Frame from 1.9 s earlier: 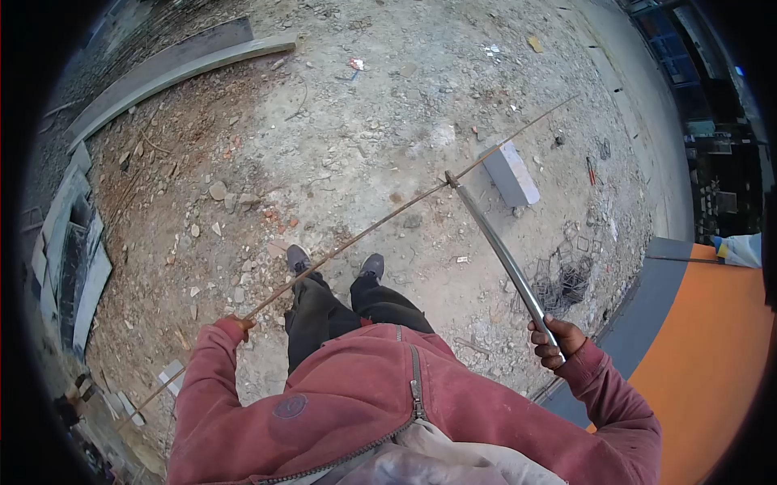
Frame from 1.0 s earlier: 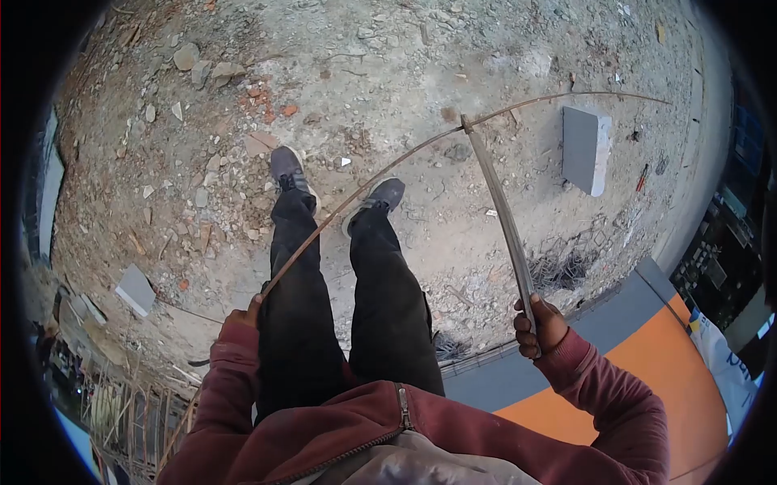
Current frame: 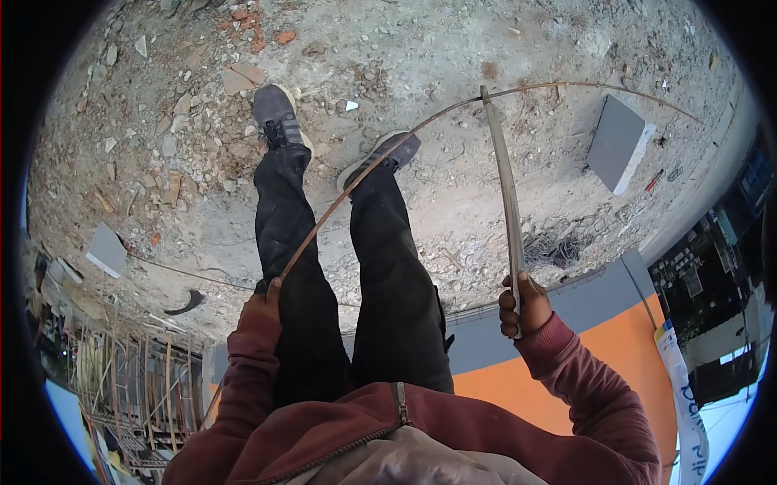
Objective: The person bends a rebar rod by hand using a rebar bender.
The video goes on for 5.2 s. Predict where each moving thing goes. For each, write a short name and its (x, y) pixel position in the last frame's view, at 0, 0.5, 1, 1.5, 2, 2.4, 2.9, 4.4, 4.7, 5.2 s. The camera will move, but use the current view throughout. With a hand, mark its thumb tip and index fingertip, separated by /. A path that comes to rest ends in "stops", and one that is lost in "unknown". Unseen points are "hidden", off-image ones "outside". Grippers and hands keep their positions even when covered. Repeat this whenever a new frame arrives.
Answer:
mostly straight rusty rebar rod: (375, 162) (371, 195) (368, 296) (407, 271) (430, 183) (480, 209) (559, 226) (391, 131) (382, 122) (371, 146)
steel rebar bender with pipe handle: (510, 204) (539, 248) (596, 394) (625, 382) (617, 374) (633, 389) (646, 398) (605, 224) (579, 189) (566, 201)
left hand: (276, 278)/(270, 306) (264, 291)/(254, 311) (206, 354)/(197, 345) (148, 368)/(142, 366) (138, 322)/(133, 343) (123, 363)/(119, 387) (136, 420)/(122, 434) (240, 288)/(234, 312) (258, 273)/(252, 300) (265, 277)/(256, 300)
right hand: (523, 270)/(509, 283) (548, 310)/(535, 322) (558, 451)/(543, 445) (585, 435)/(570, 429) (574, 431)/(558, 430) (594, 439)/(578, 441) (618, 440)/(600, 442) (605, 303)/(595, 313) (586, 270)/(578, 282) (569, 270)/(561, 282)

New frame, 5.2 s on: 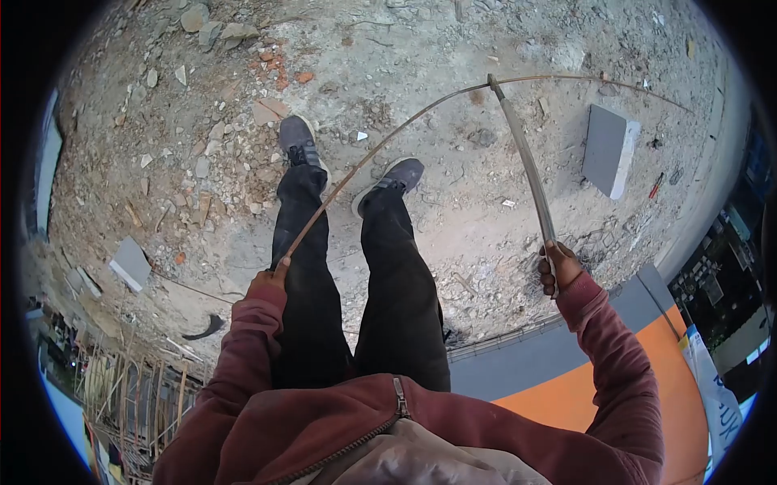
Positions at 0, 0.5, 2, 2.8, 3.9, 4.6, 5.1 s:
mostly straight rusty rebar rod: (371, 152) (386, 178) (322, 296) (246, 253) (259, 230) stops
steel rebar bender with pipe handle: (534, 179) (616, 277) (473, 425) (373, 429) (375, 445) (353, 440) hidden
left hand: (285, 258)/(275, 284) (240, 302)/(228, 308) (286, 422)/(272, 410) (209, 329)/(211, 320) (247, 428)/(243, 409) outside (310, 414)/(308, 408)
right hand: (548, 240)/(545, 253) (581, 368)/(580, 366) (430, 442)/(434, 439) (359, 431)/(368, 426) (395, 462)/(403, 462) (392, 452)/(396, 445) (332, 449)/(335, 444)

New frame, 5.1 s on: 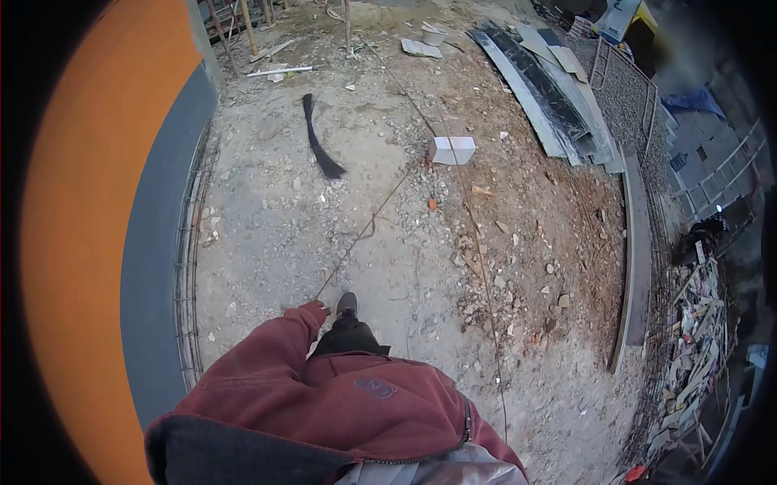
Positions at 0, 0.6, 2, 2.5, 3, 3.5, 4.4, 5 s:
L-bent rusty rebar rod: (419, 161) (419, 161) (419, 161) (419, 161) (419, 161) (417, 153) (360, 113) (404, 176)
steel rebar bender with pipe handle: hidden hidden (442, 118) (452, 123) (453, 154) (457, 163) (434, 131) (430, 167)
left hand: (330, 310)/(322, 303) (325, 235)/(326, 234) (360, 163)/(351, 171) (388, 157)/(383, 165) (368, 215)/(371, 221) (350, 214)/(355, 213) (315, 227)/(336, 214) (440, 220)/(460, 214)
right hand: (455, 390)/(457, 393) (409, 257)/(415, 264) (445, 122)/(445, 125) (453, 123)/(464, 130) (451, 154)/(455, 157) (454, 164)/(463, 164) (440, 136)/(450, 136) (471, 148)/(475, 146)

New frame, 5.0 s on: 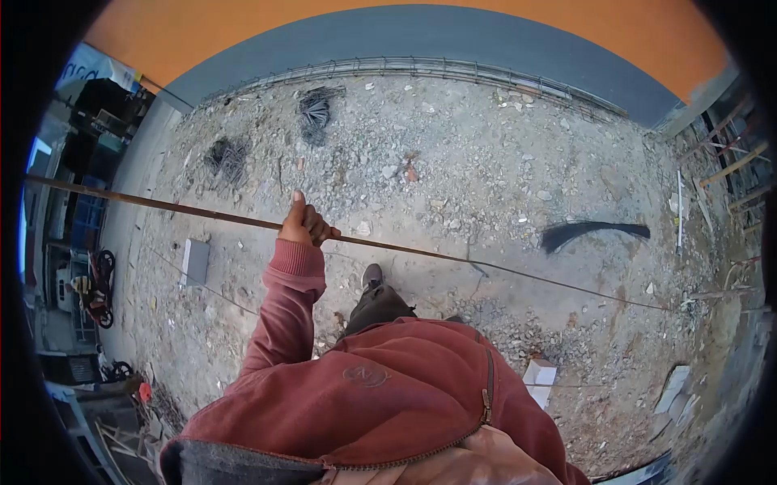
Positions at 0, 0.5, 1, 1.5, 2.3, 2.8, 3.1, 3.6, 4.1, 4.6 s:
L-bent rusty rebar rod: (461, 259) (223, 258) (234, 205) (279, 193) (266, 239) (293, 295) (297, 300) (300, 298) (262, 318) (240, 187)
steel rebar bender with pipe handle: (467, 302) (399, 262) (328, 221) (272, 187) (295, 219) (311, 287) (310, 299) (319, 289) (272, 314) (257, 214)
left hand: (294, 191)/(302, 227) (197, 174)/(205, 208) (170, 146)/(176, 171) (171, 108)/(148, 98) (197, 150)/(200, 141) (208, 162)/(206, 159) (208, 162)/(206, 158) (212, 159)/(207, 155) (218, 180)/(212, 178) (206, 197)/(221, 191)
right hand: (497, 387)/(501, 396) (389, 280)/(397, 282) (284, 229)/(289, 229) (272, 198)/(283, 203) (278, 223)/(286, 235) (299, 279)/(294, 285) (304, 285)/(301, 288) (312, 279)/(308, 281) (291, 314)/(287, 317) (267, 201)/(261, 211)

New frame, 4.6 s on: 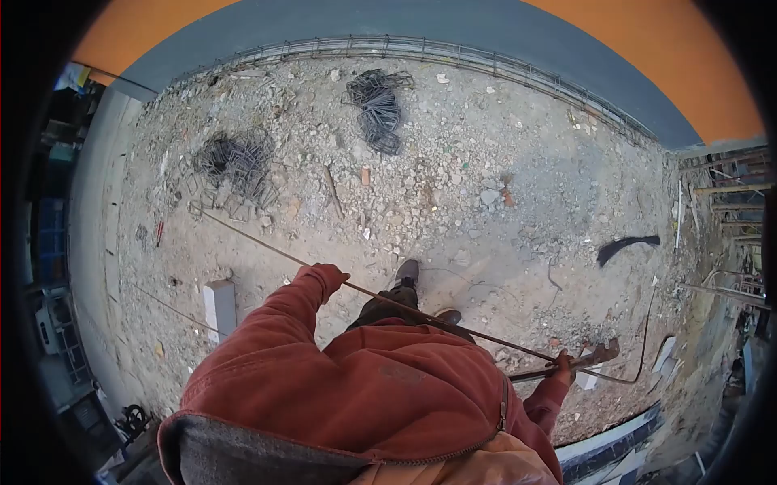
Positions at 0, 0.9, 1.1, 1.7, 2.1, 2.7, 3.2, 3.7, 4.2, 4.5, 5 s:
L-bent rusty rebar rod: (613, 378) (605, 337) (616, 330) (620, 290) (591, 350) (567, 407) (566, 414) (562, 412) (559, 412) (555, 417) (551, 413)
steel rebar bender with pipe handle: (561, 367) (542, 327) (540, 323) (570, 399) (569, 424) (574, 447) (556, 477) (552, 477) (537, 478) (527, 477) (519, 480)
left hand: (323, 293)/(344, 277) (385, 289)/(402, 281) (488, 322)/(473, 322) (484, 285)/(465, 292) (469, 327)/(450, 331) (460, 380)/(445, 382) (438, 382)/(420, 379) (434, 385)/(419, 379) (413, 378)/(402, 367) (397, 370)/(385, 359) (377, 358)/(369, 353)
right hand: (564, 350)/(559, 361) (526, 320)/(531, 319) (527, 316)/(528, 320) (548, 408)/(545, 415) (559, 438)/(545, 438) (566, 465)/(567, 469) outside outside outside outside outside

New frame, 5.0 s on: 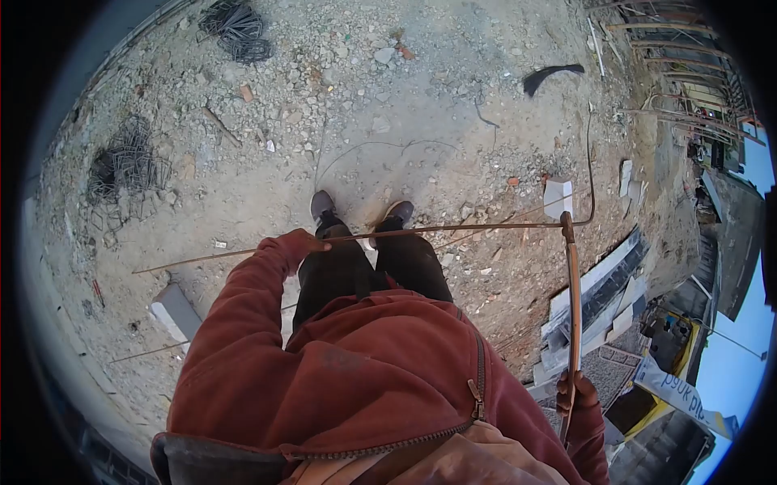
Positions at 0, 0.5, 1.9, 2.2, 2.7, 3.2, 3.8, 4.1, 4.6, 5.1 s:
L-bent rusty rebar rod: (565, 224) (582, 213) (529, 262) (518, 259) (536, 233) (493, 200) (454, 161) (453, 157) (529, 263) (515, 240)
steel rebar bender with pipe handle: (575, 318) (583, 309) (521, 375) (512, 364) (523, 343) (492, 280) (445, 236) (441, 238) (495, 355) (510, 346)
left hand: (329, 248)/(318, 250) (313, 231)/(290, 240) (269, 203)/(246, 207) (258, 206)/(235, 211) (250, 209)/(221, 224) (224, 278)/(229, 259) (231, 261)/(220, 288) (227, 264)/(218, 265) (287, 197)/(253, 201) (238, 174)/(200, 186)
right hand: (582, 372)/(566, 376) (583, 370)/(567, 377) (505, 438)/(488, 427) (489, 428)/(469, 429) (506, 403)/(484, 407) (482, 350)/(467, 358) (435, 292)/(427, 301) (428, 283)/(418, 291) (475, 390)/(463, 392) (499, 387)/(488, 391)

